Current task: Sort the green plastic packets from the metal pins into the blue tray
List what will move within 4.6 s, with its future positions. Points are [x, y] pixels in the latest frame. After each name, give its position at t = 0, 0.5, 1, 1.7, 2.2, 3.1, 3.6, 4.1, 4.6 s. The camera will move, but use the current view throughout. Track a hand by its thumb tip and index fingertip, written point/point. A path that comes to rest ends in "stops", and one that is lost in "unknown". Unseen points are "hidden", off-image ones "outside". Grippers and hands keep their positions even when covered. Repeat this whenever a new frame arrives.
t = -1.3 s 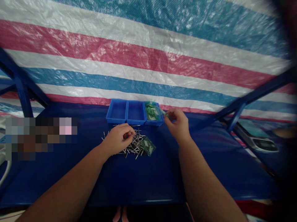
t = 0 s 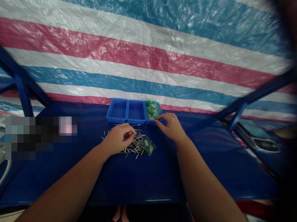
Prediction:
green plastic packet: [148, 146] [148, 146] [148, 146] [148, 146] [147, 145] [155, 113] [153, 111] stops
right hand: [157, 120]/[157, 121] [156, 117]/[154, 112] [156, 118]/[154, 112] [150, 143]/[151, 134] [151, 145]/[151, 140] [158, 116]/[157, 114] [152, 118]/[150, 116] [152, 121]/[150, 117] [150, 124]/[148, 123]

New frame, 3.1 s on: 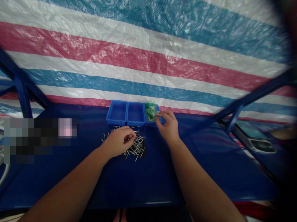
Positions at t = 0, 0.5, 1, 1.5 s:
right hand: [157, 118]/[156, 116] [151, 120]/[149, 118] [152, 123]/[149, 118] [150, 126]/[148, 125]

